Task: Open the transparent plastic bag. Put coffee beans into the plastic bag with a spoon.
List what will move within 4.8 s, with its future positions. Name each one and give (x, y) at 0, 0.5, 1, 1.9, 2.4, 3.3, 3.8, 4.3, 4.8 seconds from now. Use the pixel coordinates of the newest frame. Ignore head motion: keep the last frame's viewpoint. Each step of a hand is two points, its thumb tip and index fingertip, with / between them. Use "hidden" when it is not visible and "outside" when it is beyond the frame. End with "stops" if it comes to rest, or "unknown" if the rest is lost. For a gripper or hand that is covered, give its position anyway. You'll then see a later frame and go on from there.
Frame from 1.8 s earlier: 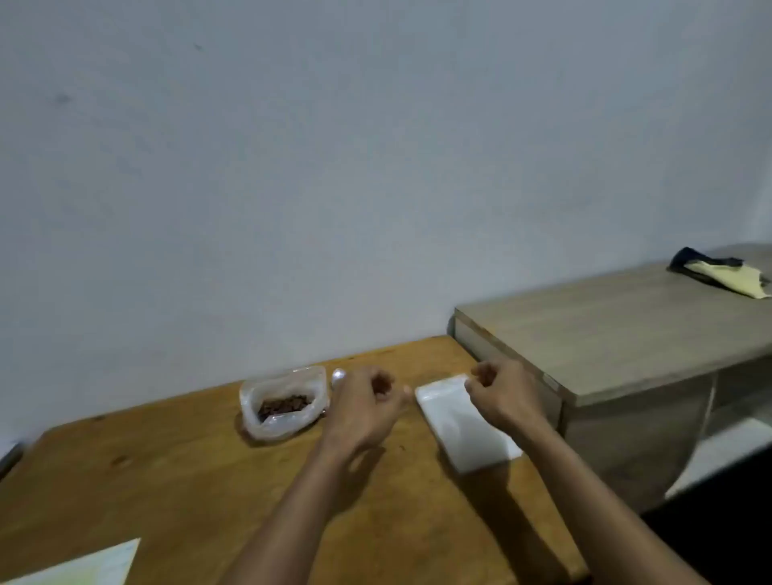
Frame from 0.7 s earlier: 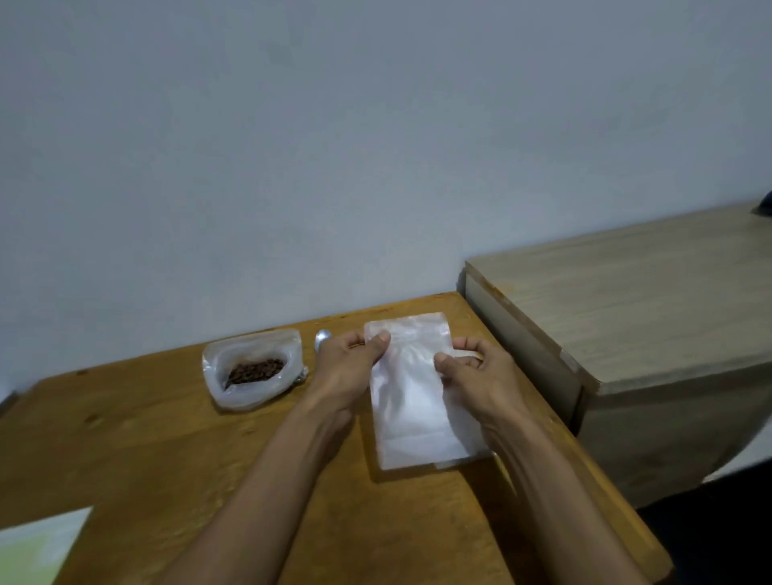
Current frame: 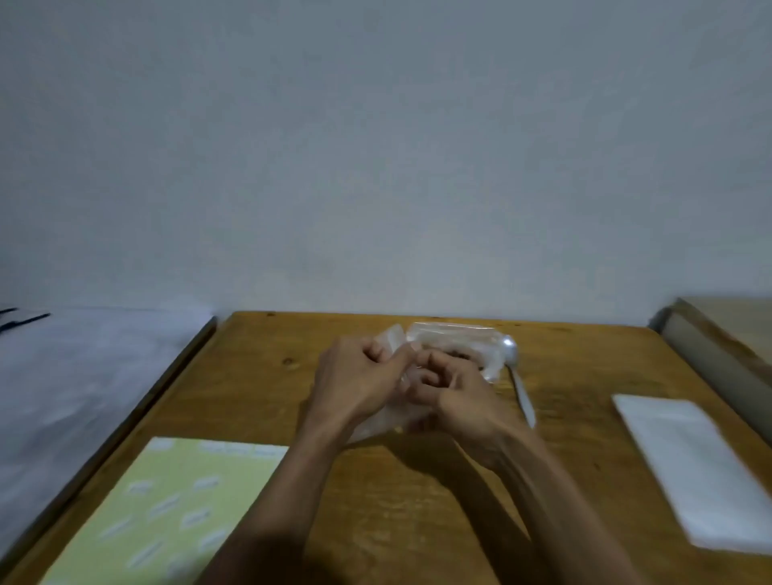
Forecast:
translucent zip pouch: (384, 400) (369, 409) (383, 424) (385, 403) (371, 409) (349, 411) (366, 408) (386, 402) (387, 392)
left hand: (415, 339)/(383, 376) (378, 361)/(376, 384) (401, 381)/(391, 403) (406, 403)/(394, 379) (411, 439)/(403, 368) (391, 454)/(384, 367) (415, 445)/(401, 366) (429, 449)/(402, 347) (424, 424)/(393, 349)
right hand: (397, 384)/(391, 371) (390, 374)/(381, 387) (417, 389)/(414, 404) (398, 411)/(393, 362) (415, 414)/(417, 396) (371, 425)/(369, 394) (391, 400)/(374, 373) (410, 396)/(391, 365) (515, 392)/(532, 400)

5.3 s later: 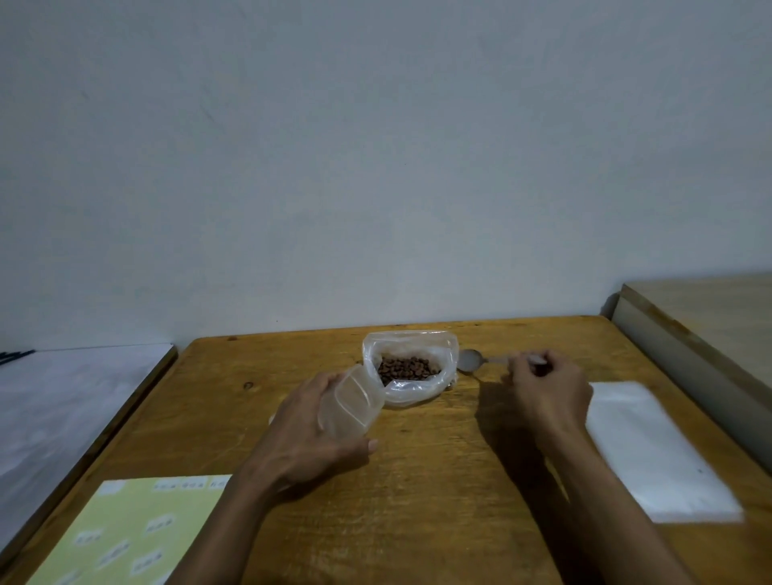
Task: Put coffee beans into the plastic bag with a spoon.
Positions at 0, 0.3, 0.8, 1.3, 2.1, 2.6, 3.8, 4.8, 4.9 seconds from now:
translucent zip pouch: (341, 411) (341, 406) (355, 403) (353, 400) (355, 400) (357, 401) (357, 403) (336, 380) (333, 372)
metal spoon: (499, 359) (461, 327) (448, 369) (421, 359) (454, 366) (442, 375) (425, 357) (447, 382) (447, 382)
left hand: (379, 449)/(347, 365) (380, 437)/(348, 363) (392, 437)/(361, 362) (390, 428)/(361, 362) (391, 429)/(357, 359) (395, 424)/(357, 362) (396, 419)/(358, 358) (347, 371)/(310, 323) (300, 341)/(302, 323)
right hand: (518, 353)/(515, 360) (486, 315)/(477, 320) (472, 361)/(462, 372) (444, 343)/(437, 349) (480, 358)/(475, 364) (472, 371)/(465, 367) (448, 338)/(440, 346) (358, 333)/(358, 337) (362, 328)/(364, 333)

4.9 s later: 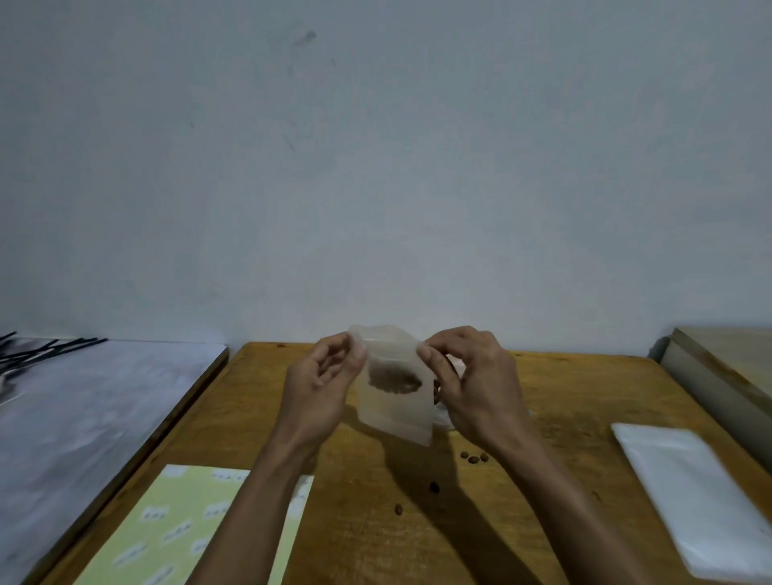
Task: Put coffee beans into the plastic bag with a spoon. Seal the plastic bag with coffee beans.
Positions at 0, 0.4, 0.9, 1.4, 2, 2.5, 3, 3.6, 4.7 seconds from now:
translucent zip pouch: (393, 385) (393, 394) (415, 397) (396, 420) (324, 580) (354, 539) stops
translucent zip pouch: (698, 498) (698, 498) (698, 498) (698, 498) (698, 498) (698, 498) (698, 498) (694, 501) (524, 415)
left hand: (367, 353)/(365, 336) (360, 346)/(367, 343) (399, 362)/(394, 354) (376, 370)/(381, 378) (322, 499)/(303, 491) (363, 448)/(350, 423) (610, 444)/(600, 428) (674, 496)/(633, 441) (552, 370)/(497, 389)
right hand: (422, 346)/(421, 351) (432, 342)/(431, 347) (419, 357)/(418, 356) (426, 375)/(422, 388) (365, 492)/(371, 493) (384, 467)/(393, 435) (652, 431)/(657, 419) (727, 477)/(743, 460) (522, 403)/(519, 389)

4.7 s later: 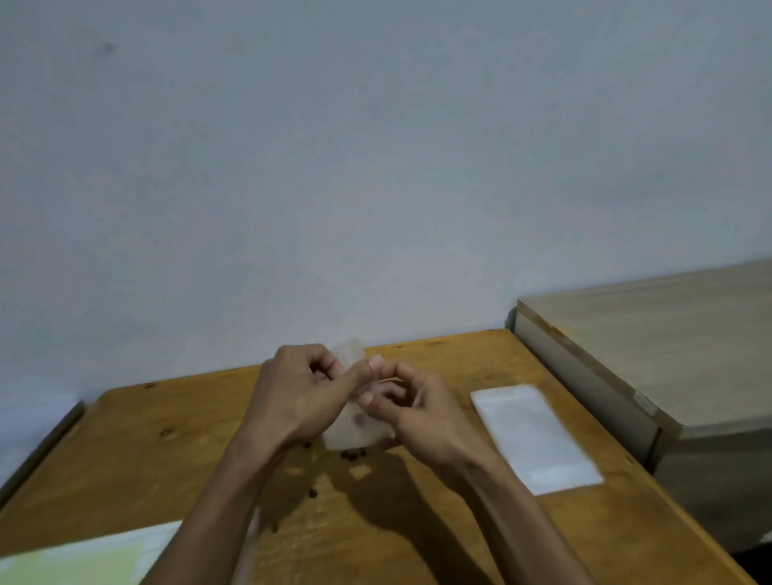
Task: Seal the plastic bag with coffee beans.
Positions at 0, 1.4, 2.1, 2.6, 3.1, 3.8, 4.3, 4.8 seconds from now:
translucent zip pouch: (357, 404) (279, 434) (278, 434) (260, 439) (274, 449) (270, 452) (277, 445) (276, 450)
metal spoon: (352, 400) (352, 400) (352, 400) (352, 400) (364, 388) (358, 378) (356, 395) (366, 376)
left hand: (377, 357)/(338, 385) (275, 390)/(267, 431) (324, 476)/(305, 367) (299, 470)/(275, 386) (314, 468)/(290, 394) (317, 457)/(288, 394) (321, 453)/(288, 389) (325, 454)/(289, 390)
right hand: (360, 393)/(359, 381) (313, 401)/(294, 398) (300, 431)/(296, 415) (368, 395)/(394, 380) (377, 375)/(366, 380) (381, 358)/(370, 376) (370, 384)/(359, 393) (401, 360)/(386, 373)

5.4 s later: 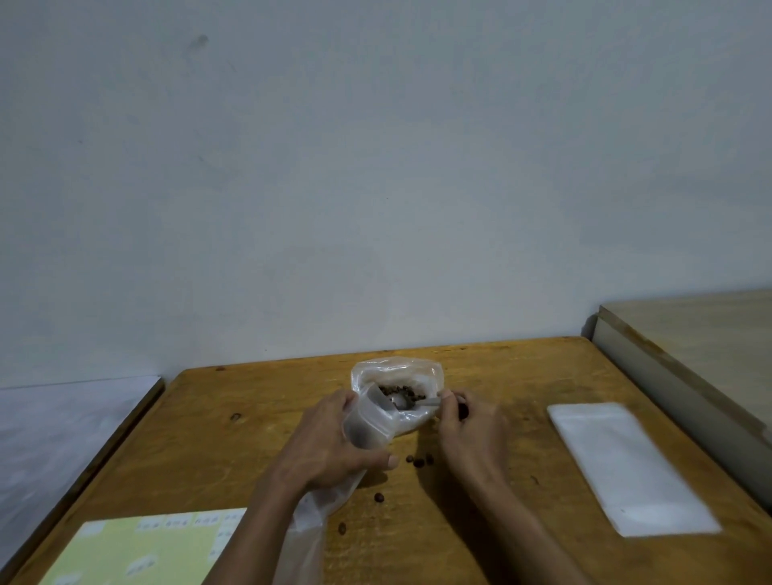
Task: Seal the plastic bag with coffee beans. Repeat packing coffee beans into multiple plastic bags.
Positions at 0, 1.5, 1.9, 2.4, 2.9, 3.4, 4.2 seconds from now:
translucent zip pouch: (352, 444) (344, 432) (345, 423) (355, 402) (377, 433) (383, 512) (381, 577)
left hand: (397, 457)/(360, 386) (392, 435)/(342, 363) (387, 425)/(331, 358) (310, 374)/(319, 364) (361, 391)/(368, 386) (357, 431)/(358, 446) (387, 458)/(371, 427)
right hand: (448, 391)/(435, 397) (436, 396)/(443, 383) (362, 386)/(368, 379) (403, 350)/(394, 350) (379, 386)/(380, 383) (399, 432)/(398, 434) (412, 464)/(426, 435)

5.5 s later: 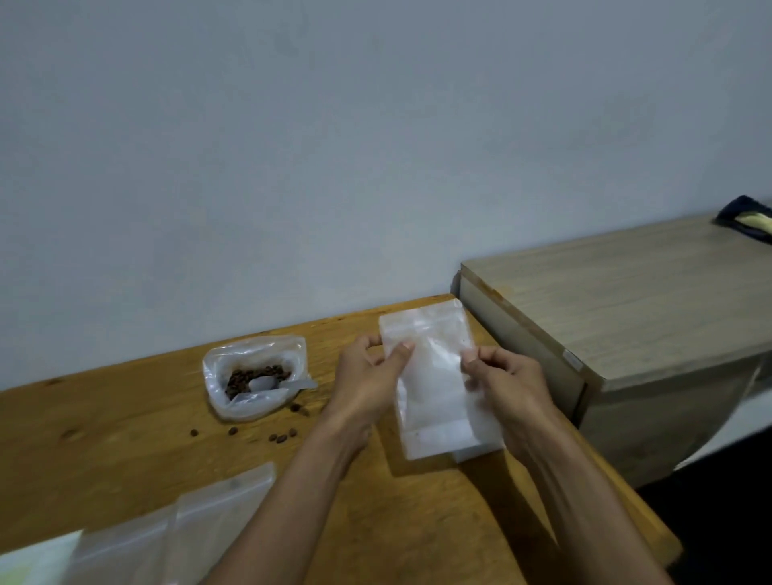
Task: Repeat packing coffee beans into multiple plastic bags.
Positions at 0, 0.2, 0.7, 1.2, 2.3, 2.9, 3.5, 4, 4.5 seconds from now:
translucent zip pouch: (433, 380) (366, 395) (161, 437) (149, 427) (147, 443) (169, 451) (195, 448) (175, 436) (192, 422)
metal spoon: (285, 385) hidden hidden hidden hidden hidden hidden (290, 381) (299, 374)
left hand: (409, 342)/(397, 338) (350, 342)/(359, 346) (216, 359)/(190, 393) (179, 371)/(193, 390) (166, 384)/(145, 422) (237, 472)/(217, 354) (231, 485)/(240, 380) (220, 466)/(214, 383) (235, 454)/(222, 362)
right hand: (464, 351)/(458, 361) (406, 356)/(408, 342) (198, 405)/(198, 388) (187, 386)/(175, 381) (217, 397)/(185, 389) (207, 424)/(191, 412) (241, 444)/(223, 432) (290, 377)/(296, 377) (308, 363)/(296, 372)

